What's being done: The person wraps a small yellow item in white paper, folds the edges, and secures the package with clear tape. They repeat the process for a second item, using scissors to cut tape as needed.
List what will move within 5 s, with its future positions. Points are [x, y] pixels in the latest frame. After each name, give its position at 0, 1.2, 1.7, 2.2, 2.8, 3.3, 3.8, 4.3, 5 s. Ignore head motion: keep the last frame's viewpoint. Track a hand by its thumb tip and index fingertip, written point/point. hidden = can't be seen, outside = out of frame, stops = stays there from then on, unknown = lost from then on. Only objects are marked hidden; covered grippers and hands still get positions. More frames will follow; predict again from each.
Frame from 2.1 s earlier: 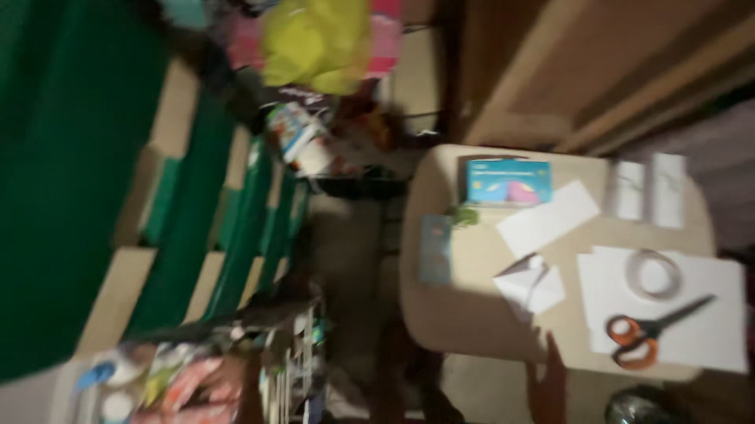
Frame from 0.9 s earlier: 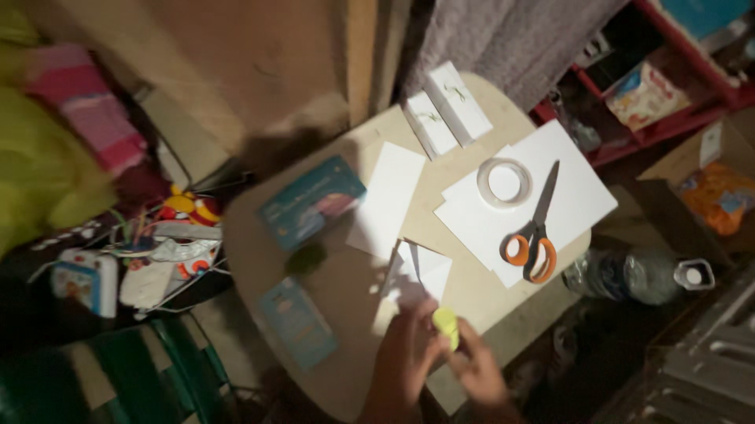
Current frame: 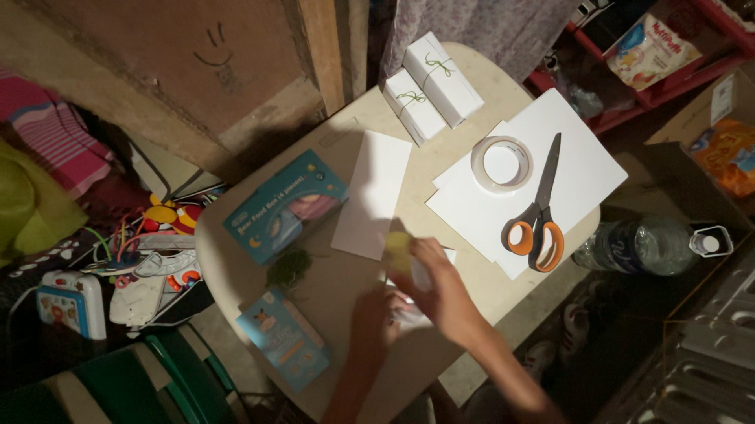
small yellow item: [399, 250] [393, 246] [417, 281] [420, 282] [438, 283] [432, 282] stops
folded white paper wrapper: [418, 292] [424, 282] [414, 280] [415, 276] stops
left hand: [405, 313]/[403, 304] [397, 317]/[407, 311] [407, 314]/[404, 304] [399, 308]/[406, 297] [425, 286]/[408, 277] [420, 281]/[405, 273] [412, 279]/[399, 272] [412, 274]/[408, 267] [431, 298]/[408, 268]
right hand: [394, 282]/[396, 256] [387, 262]/[385, 251] [434, 283]/[420, 271] [438, 280]/[420, 270] [442, 290]/[431, 279] [447, 287]/[422, 268] [442, 288]/[423, 270] [441, 285]/[417, 266] [448, 283]/[425, 254]

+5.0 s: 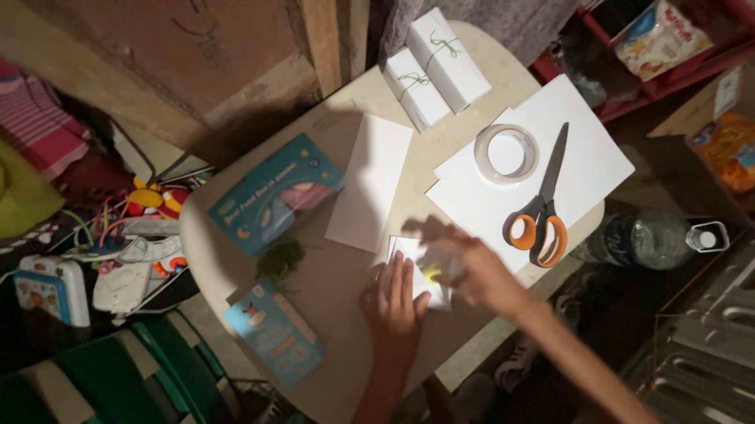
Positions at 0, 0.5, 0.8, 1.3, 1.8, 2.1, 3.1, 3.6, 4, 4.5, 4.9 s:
roll of clear tape: [506, 154] [509, 153] [519, 162] [542, 227] [557, 229] [555, 228] [582, 281] [593, 286] [599, 307] [590, 302] [604, 294]
left hand: [429, 293]/[407, 262] [430, 318]/[404, 287] [488, 261]/[455, 204] [534, 271]/[546, 219] [526, 257]/[535, 249] [520, 251]/[530, 244] [530, 279]/[550, 273] [564, 278]/[572, 256] [546, 283]/[562, 289] [532, 278]/[552, 273] [577, 325]/[568, 284]
right hand: [448, 280]/[426, 248] [508, 194]/[509, 177] [539, 156]/[524, 162] [575, 200]/[537, 198] [585, 211]/[544, 199] [570, 237]/[542, 205] [564, 275]/[545, 248] [573, 294]/[558, 248] [572, 316]/[556, 250] [570, 304]/[552, 241] [582, 302]/[573, 241]

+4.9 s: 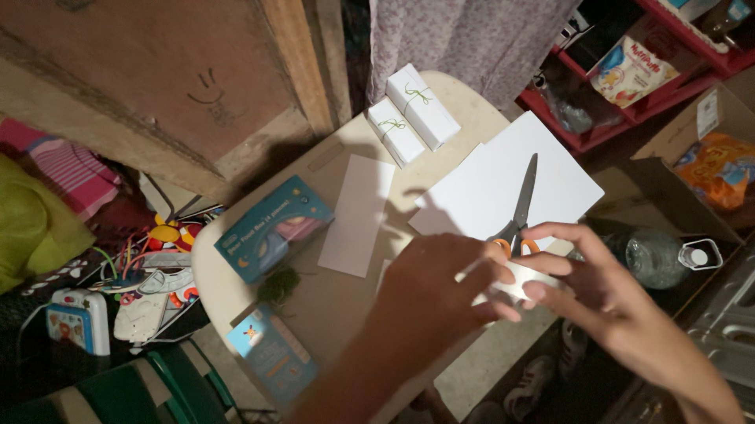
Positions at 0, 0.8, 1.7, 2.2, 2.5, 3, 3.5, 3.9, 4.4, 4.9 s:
roll of clear tape: [519, 281] [506, 290] [516, 287] [516, 292] [513, 290] [523, 283] [525, 284] [524, 286] [525, 280] [525, 273]
left hand: [514, 313]/[500, 279] [503, 300]/[510, 265] [506, 286]/[517, 274] [503, 303]/[510, 279] [471, 294]/[495, 260] [483, 290]/[495, 281] [491, 279]/[501, 254] [500, 289]/[519, 270] [497, 270]/[514, 243] [496, 267]/[500, 256]
right hand: [532, 298]/[519, 245] [536, 320]/[538, 265] [563, 306]/[555, 267] [558, 310]/[550, 277] [555, 309]/[546, 278] [564, 293]/[556, 262] [555, 276]/[539, 246] [560, 284]/[544, 252] [560, 272]/[544, 239] [557, 274]/[544, 242]

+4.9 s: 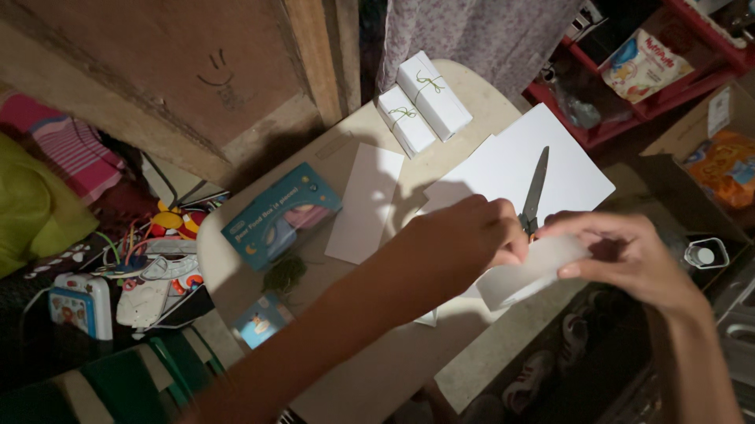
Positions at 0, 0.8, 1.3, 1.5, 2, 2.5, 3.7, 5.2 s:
roll of clear tape: [533, 272] [476, 223] [461, 223] [459, 221] [460, 220] [462, 221] [444, 215] [374, 214]
orange-handled scissors: [528, 216] [528, 216] [528, 216] [523, 220] [551, 217] [549, 285] [534, 229] [499, 216]
left hand: [507, 265]/[511, 255] [482, 164]/[475, 132] [481, 191]/[484, 165] [477, 190]/[480, 166] [471, 195]/[481, 181] [476, 205]/[476, 205] [459, 236]/[417, 166] [425, 284]/[386, 227]
right hand: [563, 274]/[551, 241] [474, 231]/[462, 225] [477, 228]/[480, 218] [501, 249]/[523, 249] [530, 250]/[542, 237] [550, 365]/[567, 312] [543, 272]/[553, 247] [448, 265]/[441, 254]

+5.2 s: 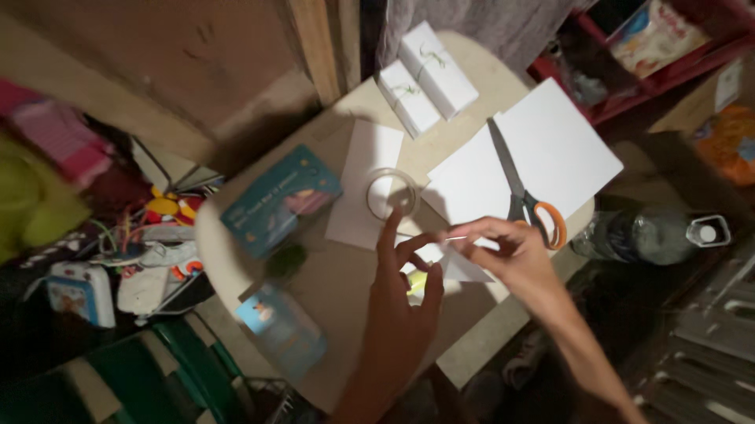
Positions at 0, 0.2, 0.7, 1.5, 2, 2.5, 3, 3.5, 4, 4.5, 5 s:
folded white paper wrapper: [428, 271] [428, 271] [428, 271] [428, 271] [428, 271] [401, 277] [409, 273] stops
cut piece of clear tape: [446, 239] [418, 241] [418, 237] [448, 261] [441, 269] [442, 293] [429, 283] [431, 277] [410, 271] [410, 267] [418, 270]
left hand: [435, 265]/[395, 207] [433, 259]/[398, 214] [417, 237]/[410, 203] [442, 256]/[441, 227] [433, 268]/[430, 258] [383, 347]/[388, 269] [400, 287]/[386, 276] [403, 275]/[392, 271] [402, 272]/[390, 249] [400, 288]/[398, 272] [402, 290]/[394, 262]
right hand: [457, 246]/[449, 235] [438, 256]/[432, 248] [430, 253]/[429, 243] [463, 272]/[456, 266] [465, 287]/[452, 275] [459, 306]/[485, 262] [431, 303]/[472, 262] [408, 304]/[442, 281] [409, 305]/[422, 280] [407, 300]/[419, 272] [430, 291]/[432, 260]

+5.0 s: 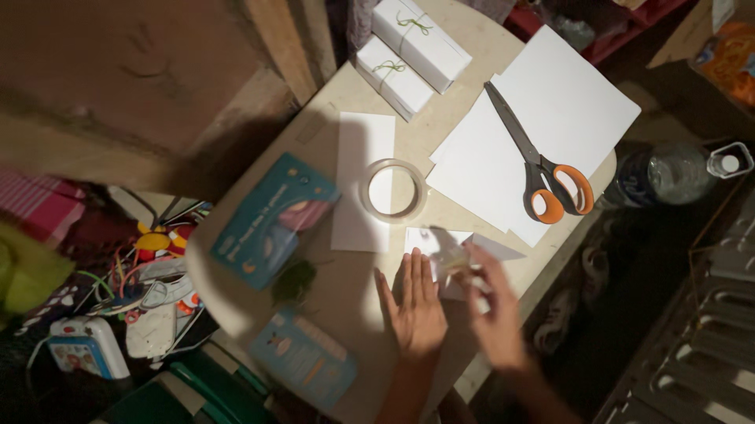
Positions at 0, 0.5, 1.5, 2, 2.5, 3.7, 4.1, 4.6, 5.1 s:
folded white paper wrapper: [439, 261] [435, 260] [444, 261] [445, 260] [442, 258] [443, 252] [453, 249] [451, 251] [445, 251]
cut piece of clear tape: [449, 261] [440, 241] [434, 248] [435, 251] [431, 250] hidden hidden hidden hidden
left hand: [433, 285]/[420, 257] [436, 278]/[424, 252] [449, 276]/[423, 250] [453, 276]/[418, 249] [445, 268]/[427, 256] [462, 271]/[428, 255] [467, 274]/[441, 254] [466, 273]/[444, 250] [476, 268]/[450, 246]
right hand: [466, 282]/[463, 249] [452, 241]/[451, 240] [435, 251]/[450, 244] [435, 251]/[450, 245] [433, 249]/[447, 214] [482, 215]/[478, 212] [483, 253]/[479, 243] [463, 239]/[477, 239] [463, 237]/[470, 240]

